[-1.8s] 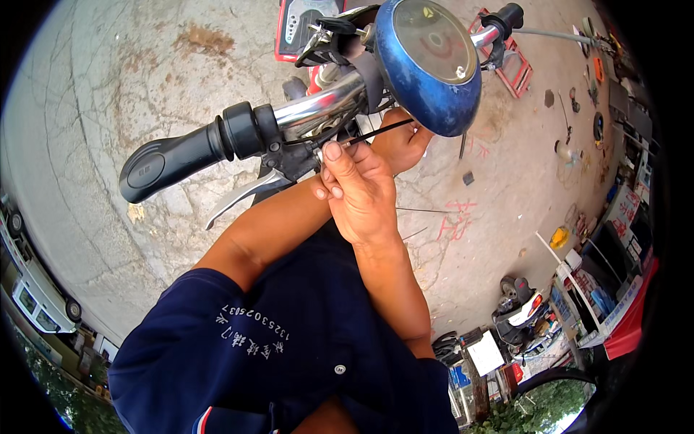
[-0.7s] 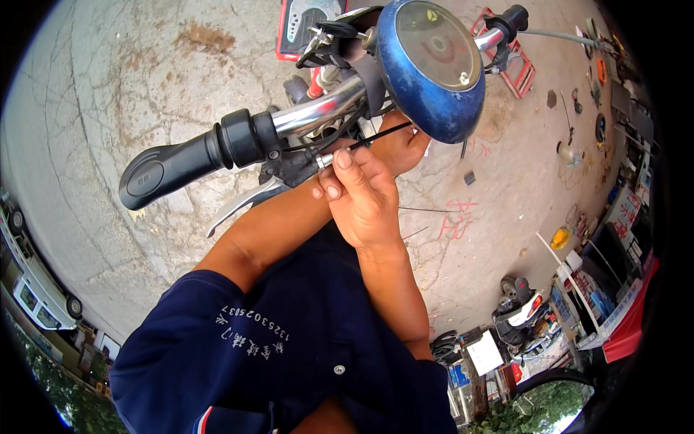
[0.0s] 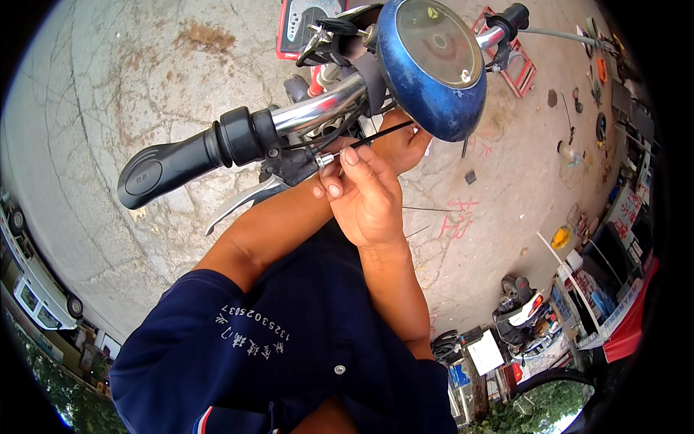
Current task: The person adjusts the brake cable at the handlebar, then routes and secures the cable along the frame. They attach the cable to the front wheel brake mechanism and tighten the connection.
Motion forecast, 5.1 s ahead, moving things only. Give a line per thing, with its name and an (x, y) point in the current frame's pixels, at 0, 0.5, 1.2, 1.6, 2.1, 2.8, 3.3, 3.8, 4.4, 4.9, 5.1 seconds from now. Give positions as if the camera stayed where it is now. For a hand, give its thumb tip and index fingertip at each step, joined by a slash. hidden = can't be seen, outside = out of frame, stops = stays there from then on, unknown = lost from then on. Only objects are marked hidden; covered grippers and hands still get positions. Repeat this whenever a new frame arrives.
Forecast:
black brake cable: (384, 132) (383, 131) (382, 133) (383, 132) (380, 133) (375, 124) stops
left hand: (434, 124)/(433, 124) (434, 126)/(436, 120) (438, 123)/(438, 123) (436, 125)/(435, 127) (393, 146)/(404, 121) (332, 162)/(325, 138) (329, 154)/(316, 131) (320, 157)/(332, 139) (187, 183)/(243, 168) (253, 203)/(257, 171) (251, 203)/(255, 171)
right hand: (350, 155)/(340, 160) (337, 153)/(331, 158) (337, 153)/(327, 160) (338, 158)/(330, 161) (335, 153)/(326, 156) (343, 143)/(337, 151) (341, 136)/(338, 147) (342, 133)/(332, 134) (336, 138)/(332, 149) (338, 143)/(330, 146) (339, 138)/(330, 141)

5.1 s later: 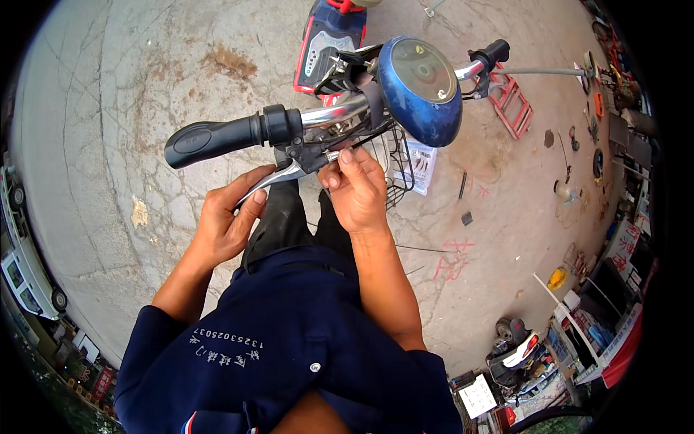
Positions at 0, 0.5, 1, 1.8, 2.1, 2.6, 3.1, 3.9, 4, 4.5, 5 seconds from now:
scooter handlebar with blue headlight and wire basket: (420, 91) (420, 89) (421, 92) (436, 102) (436, 102) (431, 99) (437, 102) (421, 92) (414, 91) (409, 85) (425, 94)
left hand: (266, 191)/(271, 169) (263, 192)/(270, 173) (274, 201)/(269, 179) (314, 158)/(317, 150) (315, 159)/(316, 150) (315, 161)/(321, 153) (309, 163)/(319, 151) (238, 194)/(228, 170) (245, 188)/(239, 164) (256, 188)/(255, 166) (259, 184)/(259, 163)
right hand: (344, 147)/(337, 150) (346, 154)/(335, 152) (335, 148)/(327, 157) (332, 146)/(322, 151) (328, 145)/(320, 150) (331, 144)/(323, 151) (327, 142)/(320, 149) (331, 153)/(322, 152) (331, 151)/(324, 151) (333, 147)/(332, 159) (362, 134)/(354, 132)

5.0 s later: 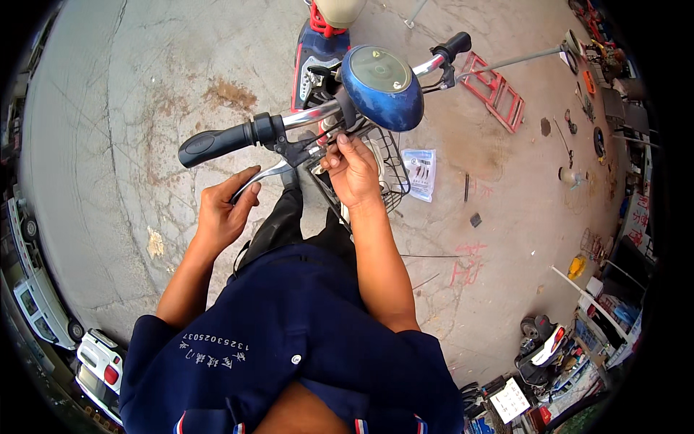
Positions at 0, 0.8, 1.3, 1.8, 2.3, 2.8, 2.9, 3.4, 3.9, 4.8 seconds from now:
black brake cable: (360, 129) (396, 128) (397, 131) (448, 150) (412, 153) (433, 100) (423, 95) (398, 165) (380, 150) (380, 259)
scooter handlebar with blue headlight and wire basket: (382, 88) (385, 93) (385, 93) (385, 93) (385, 93) (365, 83) (361, 86) (297, 78) (320, 46) (331, 89)
left hand: (259, 187)/(258, 170) (240, 178)/(225, 153) (247, 233)/(247, 226) (281, 243)/(278, 244) (313, 249)/(306, 248) (327, 218)/(330, 216) (323, 225)/(324, 224) (250, 215)/(254, 215) (233, 194)/(226, 205) (428, 270)/(429, 254)
right hand: (345, 137)/(338, 137) (374, 120)/(364, 118) (476, 192)/(474, 190) (510, 254)/(509, 248) (506, 225)/(505, 222) (504, 190)/(504, 192) (499, 186)/(502, 195) (488, 165)/(499, 171) (471, 154)/(465, 145) (452, 171)/(453, 168)

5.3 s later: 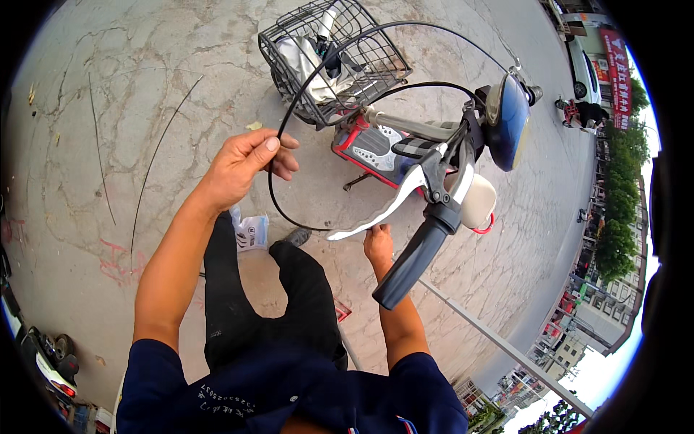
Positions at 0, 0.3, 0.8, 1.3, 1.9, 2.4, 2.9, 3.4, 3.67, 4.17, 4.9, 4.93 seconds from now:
black brake cable: (304, 87) (395, 154) (392, 257) (418, 235) (416, 221) (469, 165) (436, 179) (372, 100) (349, 106) (359, 97) (392, 115) (391, 119)
left hand: (276, 137)/(293, 148) (301, 244)/(316, 236) (352, 133)/(361, 123) (369, 94)/(378, 96) (369, 100)/(377, 99) (369, 96)/(375, 92) (358, 104)/(354, 101) (315, 121)/(313, 117) (279, 143)/(277, 140) (283, 155)/(278, 154) (301, 154)/(298, 147) (303, 152)/(300, 145)
right hand: (368, 228)/(371, 226) (384, 190)/(385, 179) (396, 156)/(399, 143) (392, 121)/(392, 113) (384, 115)/(388, 106) (387, 98)/(386, 96) (380, 119)/(389, 114) (380, 99)/(382, 98) (377, 105)/(383, 99) (350, 121)/(357, 118) (380, 136)/(389, 130) (378, 141)/(389, 136)

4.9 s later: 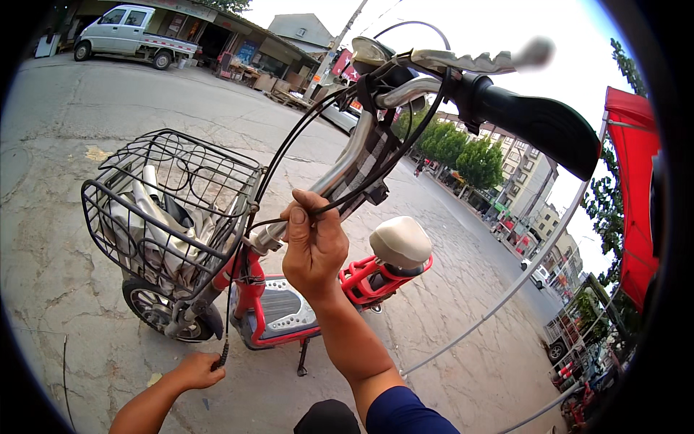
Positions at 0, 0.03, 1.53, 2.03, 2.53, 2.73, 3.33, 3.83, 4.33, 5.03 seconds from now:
black brake cable: (276, 221) (279, 225) (274, 212) (322, 181) (327, 174) (285, 179) (214, 287) (191, 317) (143, 329) (159, 320)
left hand: (225, 370)/(214, 366) (224, 367)/(214, 363) (221, 384)/(215, 380) (199, 420)/(196, 416) outside/(191, 431) (192, 427)/(190, 424) (187, 431)/(194, 428) outside (223, 370)/(224, 361) (231, 254)/(228, 247)
right hand: (295, 211)/(299, 194) (300, 215)/(306, 196) (279, 199)/(283, 196) (277, 150)/(299, 142) (274, 157)/(299, 147) (269, 164)/(277, 160) (249, 313)/(252, 301) (211, 403)/(202, 396) (237, 400)/(224, 380) (247, 323)/(251, 316)

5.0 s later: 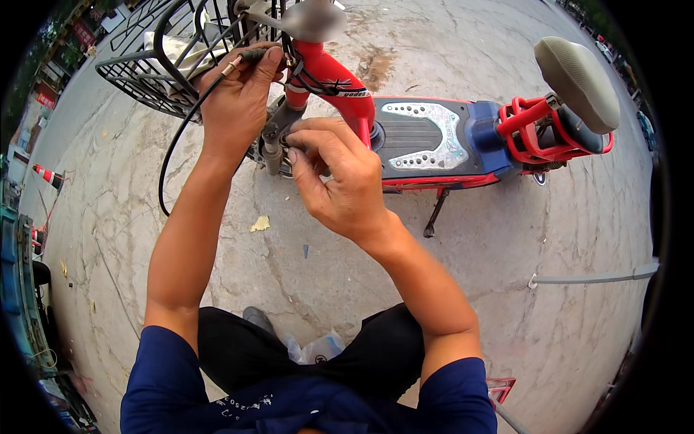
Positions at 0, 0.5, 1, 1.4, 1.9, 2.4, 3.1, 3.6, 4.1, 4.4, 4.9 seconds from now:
black brake cable: (167, 161) (182, 154) (212, 165) (215, 197) (206, 209) (170, 211) (214, 230) (209, 226) (198, 218) (196, 206) (203, 208)
left hand: (275, 53)/(280, 46) (299, 65)/(301, 67) (294, 89)/(299, 77) (233, 138)/(245, 103) (236, 109)/(252, 79) (226, 204)/(247, 170) (294, 306)/(286, 303) (294, 303)/(287, 300) (289, 301)/(286, 298) stops
right hand: (296, 154)/(299, 141) (321, 95)/(324, 80) (327, 91)/(328, 76) (336, 90)/(335, 72) (313, 86)/(324, 69) (336, 88)/(340, 77) (348, 96)/(354, 83) (327, 94)/(342, 82) (329, 99)/(343, 85) (328, 104)/(341, 90) (331, 105)/(340, 91)

